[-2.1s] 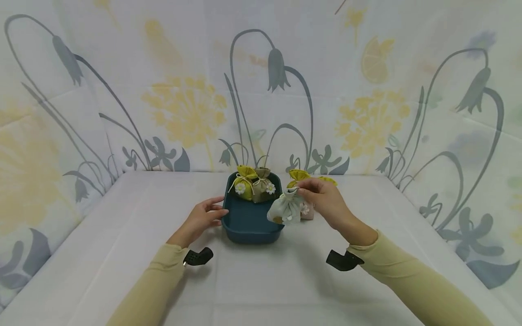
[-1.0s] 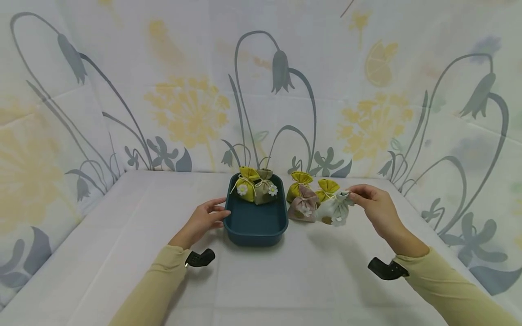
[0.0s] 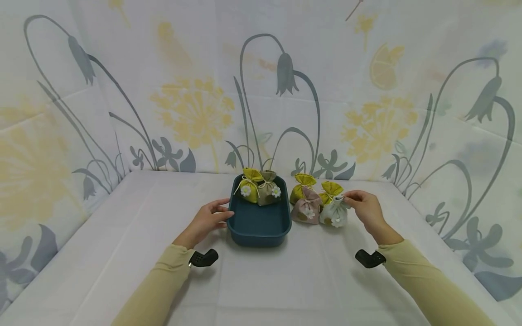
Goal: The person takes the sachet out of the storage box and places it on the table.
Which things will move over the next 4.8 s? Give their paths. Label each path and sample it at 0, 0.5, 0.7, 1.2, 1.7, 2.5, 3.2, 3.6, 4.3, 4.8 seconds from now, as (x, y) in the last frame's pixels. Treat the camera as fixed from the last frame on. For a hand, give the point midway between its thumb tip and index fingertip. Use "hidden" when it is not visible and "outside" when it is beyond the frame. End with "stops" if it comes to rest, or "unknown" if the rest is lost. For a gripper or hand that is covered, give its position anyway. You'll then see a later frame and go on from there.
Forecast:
right hand: (345, 196) (344, 196) (346, 196) (348, 196) (341, 199) (325, 198) (309, 195) (302, 192) (286, 184) (279, 177)

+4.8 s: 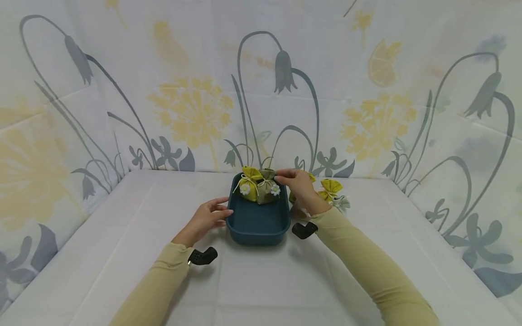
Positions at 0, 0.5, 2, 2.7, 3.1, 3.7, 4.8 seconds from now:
khaki sachet with white flower: (268, 189) (268, 189) (267, 191) (267, 195) (268, 197) (278, 202) (307, 213)
right hand: (278, 175) (274, 169) (272, 175) (274, 177) (276, 179) (289, 184) (320, 196)

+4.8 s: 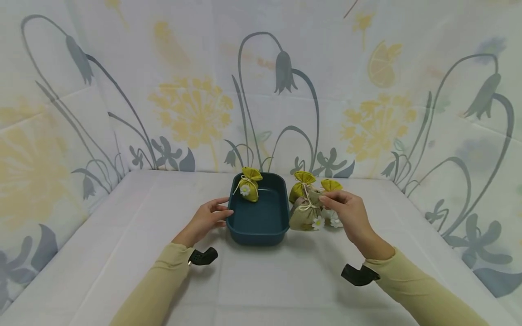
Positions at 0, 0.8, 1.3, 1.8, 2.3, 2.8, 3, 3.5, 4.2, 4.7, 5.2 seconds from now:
khaki sachet with white flower: (307, 214) (309, 225) (309, 225) stops
right hand: (320, 196) (320, 208) (321, 207) (328, 202) (321, 198) (308, 195) (303, 194) (293, 189) (277, 181) (267, 173) (262, 169)

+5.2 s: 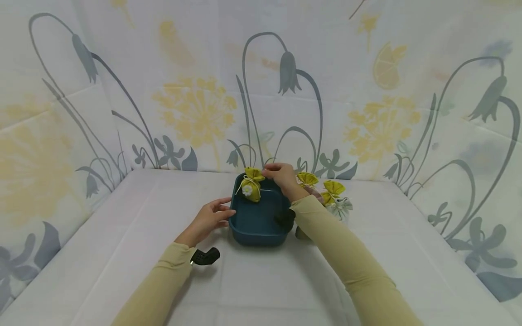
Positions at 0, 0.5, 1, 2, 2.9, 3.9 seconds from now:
yellow sachet with white flower: (251, 187) (251, 187) (249, 189) (257, 195) (292, 207) (341, 229)
right hand: (265, 169) (261, 173) (257, 177) (267, 177) (306, 189) (355, 212)

